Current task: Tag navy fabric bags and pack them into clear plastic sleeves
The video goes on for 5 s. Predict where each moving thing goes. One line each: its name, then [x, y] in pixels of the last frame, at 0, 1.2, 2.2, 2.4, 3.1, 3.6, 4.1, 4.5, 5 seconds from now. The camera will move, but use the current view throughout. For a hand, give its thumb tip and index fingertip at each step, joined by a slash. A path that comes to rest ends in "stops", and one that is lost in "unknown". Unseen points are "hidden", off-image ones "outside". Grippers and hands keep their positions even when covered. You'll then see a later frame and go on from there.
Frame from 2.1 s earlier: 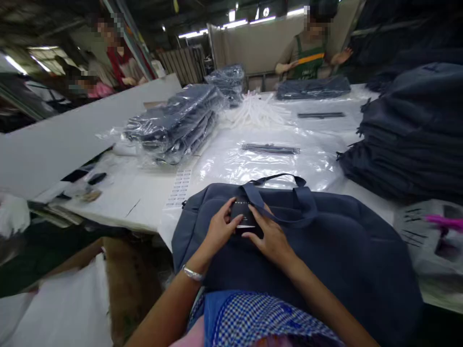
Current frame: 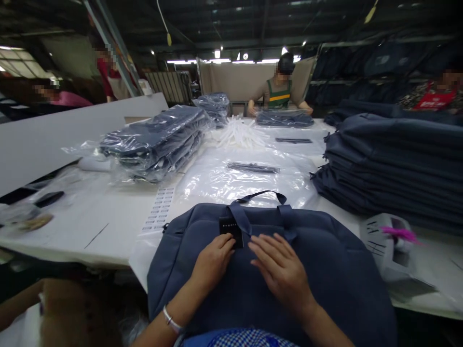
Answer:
navy fabric duffel bag: [266, 270] [261, 279] [296, 282] [412, 218] [243, 234] [241, 231] [244, 236] [246, 235] [241, 235]
left hand: [231, 249]/[237, 240] [253, 272]/[262, 263] [276, 266]/[277, 243] [323, 256]/[318, 202] unknown
right hand: [259, 257]/[249, 241] [306, 315]/[287, 319] [308, 292]/[301, 267] [411, 276]/[400, 230] [230, 253]/[214, 232] [230, 273]/[223, 263] [255, 182]/[256, 175] [267, 216]/[253, 216] [268, 240]/[254, 235]

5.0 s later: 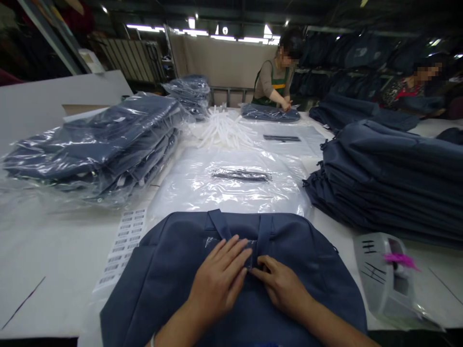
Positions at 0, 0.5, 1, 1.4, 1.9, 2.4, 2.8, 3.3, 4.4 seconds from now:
navy fabric duffel bag: [235, 284] [238, 265] [244, 251] [241, 247] stops
left hand: [237, 275]/[249, 256] [231, 238]/[237, 236] [241, 207]/[237, 205] [241, 185]/[237, 192] [240, 180]/[238, 188] [241, 185]/[240, 191] [225, 190]/[231, 190] [202, 188]/[208, 185] [163, 216]/[173, 212]
right hand: [266, 280]/[249, 273] [237, 248]/[240, 256] [238, 252]/[241, 259] [254, 198]/[254, 190] [252, 187]/[250, 191] [251, 188]/[250, 189] [258, 193]/[252, 192] [266, 182]/[263, 182] [320, 223]/[314, 218]

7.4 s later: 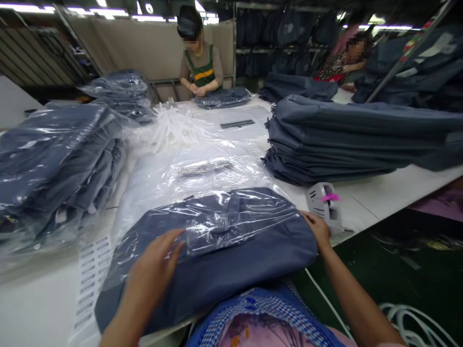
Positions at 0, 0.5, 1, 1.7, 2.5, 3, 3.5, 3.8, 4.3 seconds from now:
navy fabric duffel bag: [213, 255] [217, 257] [214, 252] [213, 251] [189, 214] [189, 211] [194, 205] [193, 202] [190, 197]
clear plastic sleeve: [210, 198] [214, 205] [214, 206] [208, 205] [200, 165] [200, 161] [208, 160] [215, 157] [213, 158]
left hand: [197, 248]/[199, 230] [231, 244]/[236, 238] [231, 242]/[234, 235] [246, 294]/[246, 248] [198, 212]/[202, 191] [189, 215]/[190, 198] [183, 216]/[179, 203] [181, 214]/[175, 202] [173, 204]/[163, 192]
right hand: [302, 215]/[298, 213] [310, 225]/[307, 217] [301, 274]/[295, 271] [254, 271]/[250, 263] [257, 202]/[256, 195] [255, 173]/[253, 168] [261, 162]/[255, 165] [265, 160]/[257, 159] [263, 161]/[259, 163]

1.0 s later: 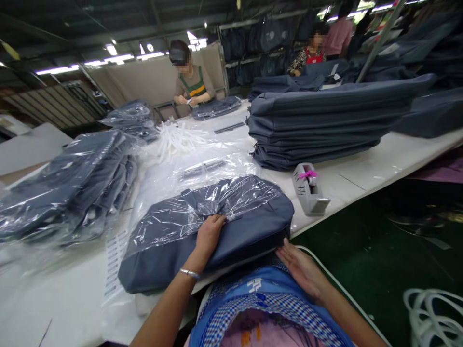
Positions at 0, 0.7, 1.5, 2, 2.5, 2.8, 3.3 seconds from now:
navy fabric duffel bag: [208, 231] [205, 228] [180, 196] [180, 194] [185, 191] [186, 189] [183, 187]
clear plastic sleeve: [204, 193] [198, 191] [193, 163] [193, 160] [199, 158] [204, 155] [203, 155]
left hand: [223, 223]/[226, 218] [236, 262]/[235, 225] [187, 195]/[190, 179] [180, 196]/[182, 186] [176, 199]/[175, 192] [175, 197]/[172, 192] [169, 191]/[162, 185]
right hand: [282, 241]/[280, 241] [240, 240]/[238, 236] [243, 187]/[244, 183] [241, 163]/[239, 160] [242, 153]/[240, 157] [244, 150]/[240, 151] [243, 151]/[242, 154]

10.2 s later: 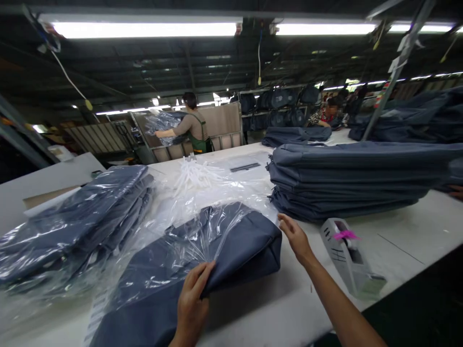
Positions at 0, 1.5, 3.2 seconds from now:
navy fabric duffel bag: [195, 270] [228, 255] hidden
clear plastic sleeve: [199, 227] [212, 241] [188, 227]
left hand: [198, 291]/[212, 264] [207, 296]/[212, 274] [108, 253]/[119, 234]
right hand: [282, 225]/[278, 217] [234, 304]/[225, 331] unknown

